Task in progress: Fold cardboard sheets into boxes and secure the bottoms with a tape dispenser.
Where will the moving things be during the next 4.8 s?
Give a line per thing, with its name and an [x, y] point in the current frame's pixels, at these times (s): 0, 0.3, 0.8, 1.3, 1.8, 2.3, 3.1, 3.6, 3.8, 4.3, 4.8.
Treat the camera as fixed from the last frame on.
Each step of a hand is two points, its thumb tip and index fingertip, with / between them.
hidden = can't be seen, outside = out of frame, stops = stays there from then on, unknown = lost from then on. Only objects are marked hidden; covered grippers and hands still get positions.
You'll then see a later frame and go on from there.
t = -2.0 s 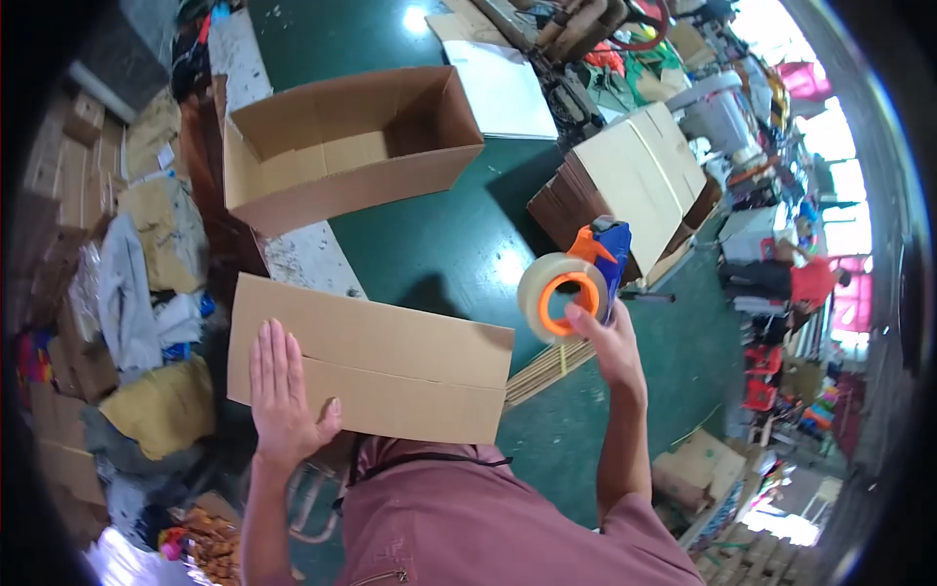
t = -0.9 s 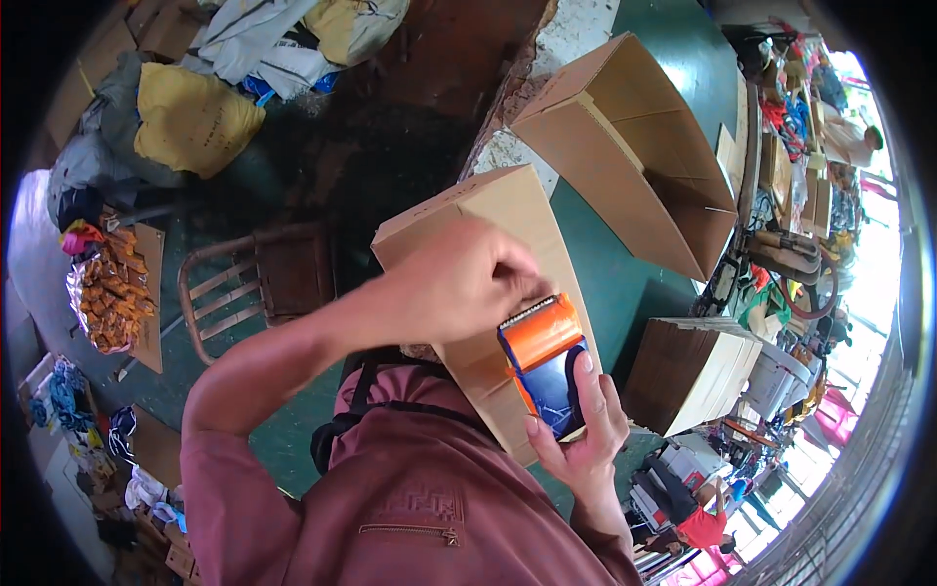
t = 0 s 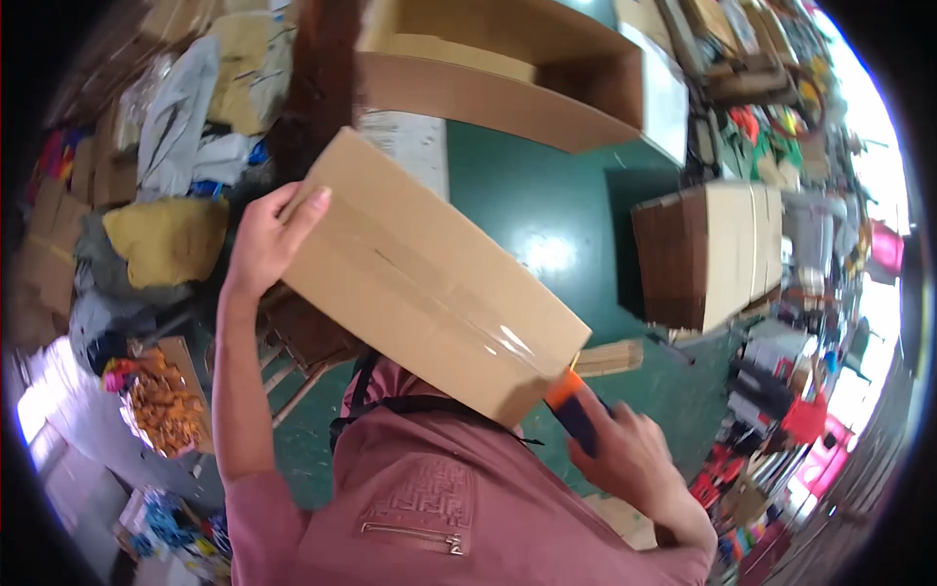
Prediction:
long brown cardboard box: [432, 281] [423, 287] [470, 287] [461, 72] outside outside outside outside outside [577, 15] outside
orange and blue tape dispenser: [574, 406] [571, 336] [594, 307] stops
left hand: [325, 196]/[320, 198] [295, 218]/[294, 226] [306, 239]/[307, 244] [179, 218]/[192, 173] outside outside [271, 26]/[289, 2] [434, 59]/[406, 15] [430, 67]/[408, 43] [428, 67]/[414, 57] [420, 22]/[414, 0]
right hand: [578, 439]/[583, 387] [568, 353]/[585, 317] [597, 308]/[603, 290] [661, 242]/[677, 177] [706, 55]/[699, 41] outside [666, 103]/[680, 86] [640, 88]/[642, 83] [632, 106]/[642, 98] [648, 134]/[659, 122] [697, 145]/[703, 129]

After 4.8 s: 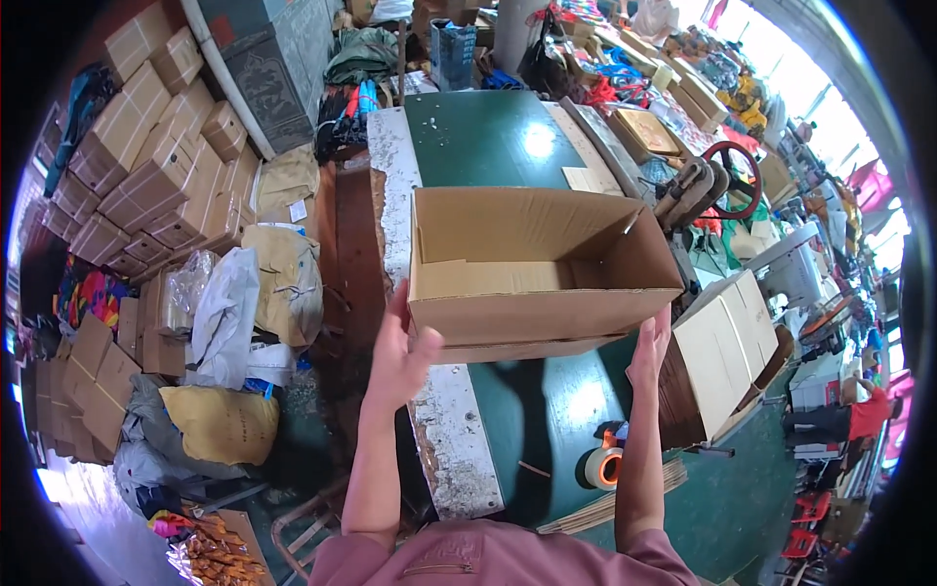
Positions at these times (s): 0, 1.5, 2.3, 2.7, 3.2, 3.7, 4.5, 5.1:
long brown cardboard box: [539, 267] [500, 188] stops
strapped bundle of flat AP-200 cartons: [717, 356] [717, 356] [778, 382] [818, 400] [801, 406] [767, 430] [714, 510] [704, 416]
left hand: [436, 319]/[426, 289] [532, 349]/[533, 339] [771, 352]/[766, 329] [827, 346]/[824, 306] [821, 343]/[811, 315] [752, 378]/[746, 384] [714, 500]/[702, 461] [683, 449]/[682, 417]
right hand: [647, 317]/[654, 293] [693, 461]/[697, 453] [788, 439]/[780, 420] [842, 440]/[835, 439] [838, 452]/[824, 439] [746, 494]/[764, 479] outside [774, 462]/[759, 456]

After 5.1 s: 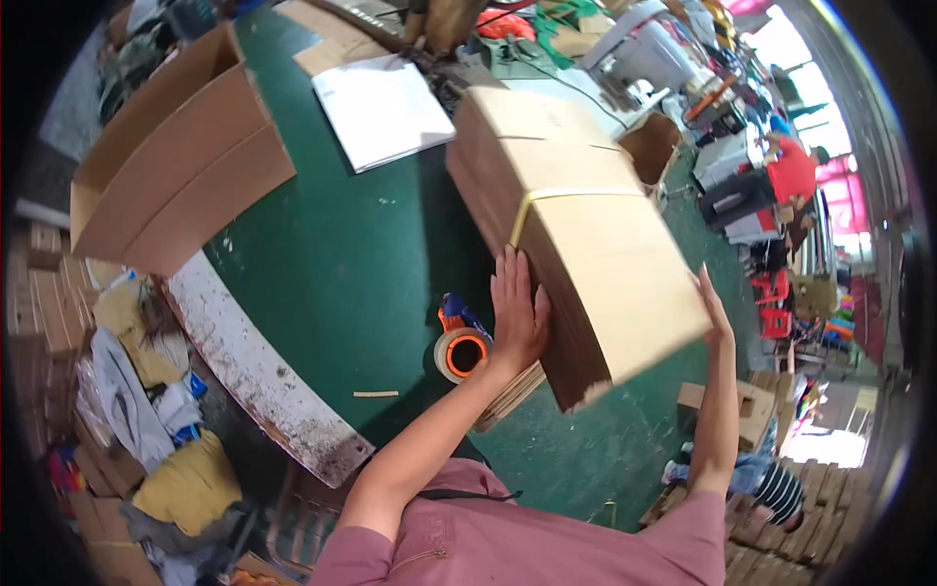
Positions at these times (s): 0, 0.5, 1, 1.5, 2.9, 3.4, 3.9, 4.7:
strapped bundle of flat AP-200 cartons: [571, 242] [593, 243] [561, 250] [563, 247] [733, 251] [724, 208] [698, 177] [701, 192]
left hand: [552, 298]/[530, 258] [570, 295]/[584, 258] [563, 226]/[550, 205] [547, 207]/[535, 188] [608, 204]/[612, 224] [687, 189]/[671, 149] [742, 144]/[734, 97] [734, 138]/[728, 96]
right hand: [702, 270]/[680, 265] [667, 344]/[671, 338] [593, 346]/[580, 351] [603, 348]/[596, 361] [809, 310]/[797, 314] [769, 165]/[776, 197] [722, 95]/[735, 117] [722, 116]/[718, 88]

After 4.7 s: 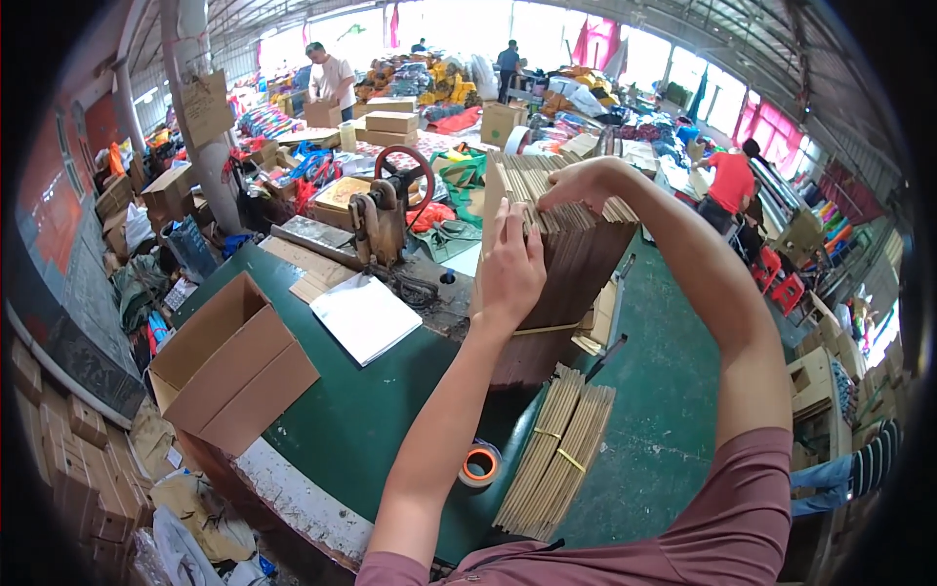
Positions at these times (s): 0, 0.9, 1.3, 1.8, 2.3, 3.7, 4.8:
strapped bundle of flat AP-200 cartons: [553, 271] [523, 269] [497, 260] [484, 289] [460, 326] [528, 326] [514, 353]
left hand: [535, 229]/[522, 207] [537, 226]/[518, 204] [541, 236]/[507, 200] [538, 288]/[509, 257] [571, 344]/[554, 301] [501, 304]/[469, 272] [498, 325]/[469, 292]
right hand: [547, 211]/[548, 188] [534, 193]/[554, 171] [532, 177]/[545, 127] [520, 220]/[525, 161] [533, 255]/[500, 180] [551, 260]/[572, 249] [542, 291]/[550, 277]

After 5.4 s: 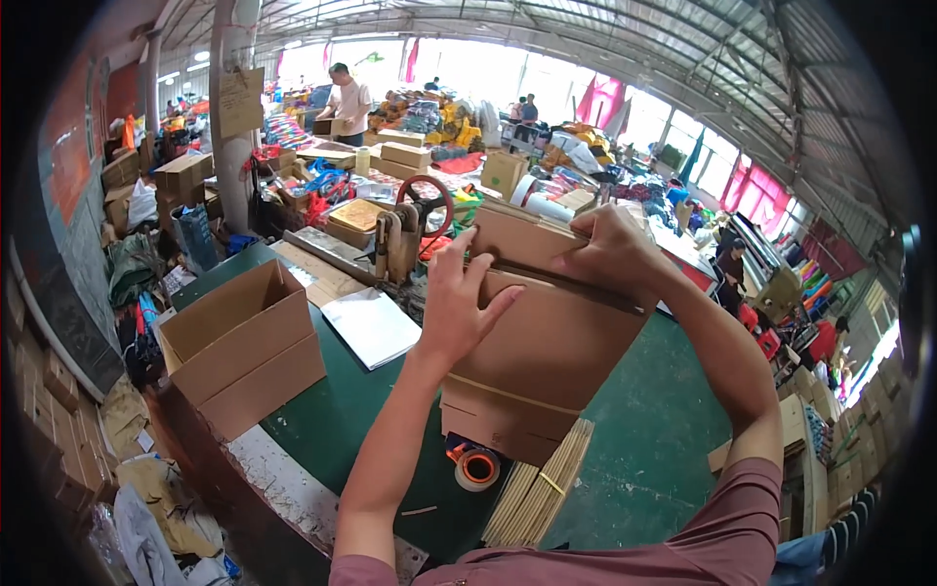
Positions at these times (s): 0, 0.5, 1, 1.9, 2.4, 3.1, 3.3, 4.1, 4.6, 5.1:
strapped bundle of flat AP-200 cartons: [539, 337] [537, 290] [516, 317] [570, 334] [470, 417] [494, 399] [492, 398] [500, 368] [511, 362] [490, 380]
left hand: [521, 297]/[491, 261] [463, 333]/[445, 301] [418, 368]/[422, 371] [430, 351]/[445, 355] [375, 318]/[366, 317] [516, 354]/[498, 351] [505, 346]/[488, 353] [470, 402]/[465, 416] [498, 342]/[489, 335] [497, 374]/[487, 380]
right hand: [571, 261]/[582, 249] [587, 210]/[591, 204] [556, 265]/[569, 256] [696, 355]/[689, 341] [613, 428]/[597, 428] [578, 441]/[564, 439] [572, 433]/[555, 431] [590, 415]/[582, 413] [557, 434]/[567, 432] [562, 444]/[546, 439]

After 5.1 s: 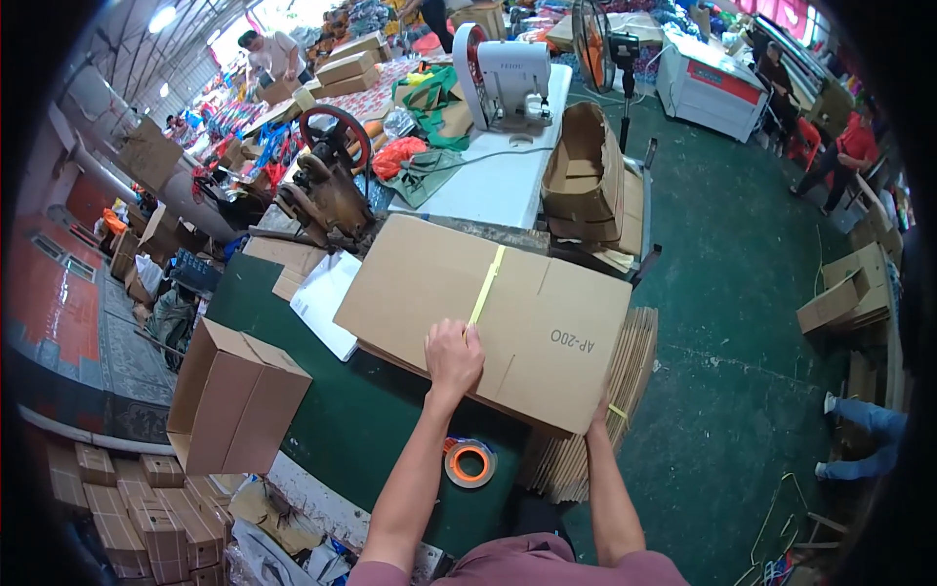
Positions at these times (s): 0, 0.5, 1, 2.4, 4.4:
left hand: [476, 329]/[467, 338] [468, 337]/[462, 345] [467, 326]/[462, 331] [514, 338]/[521, 318] [861, 438]/[857, 438]
right hand: [604, 375]/[586, 365] [588, 378]/[573, 375] [594, 434]/[586, 433] [652, 553]/[648, 552] [831, 512]/[827, 511]

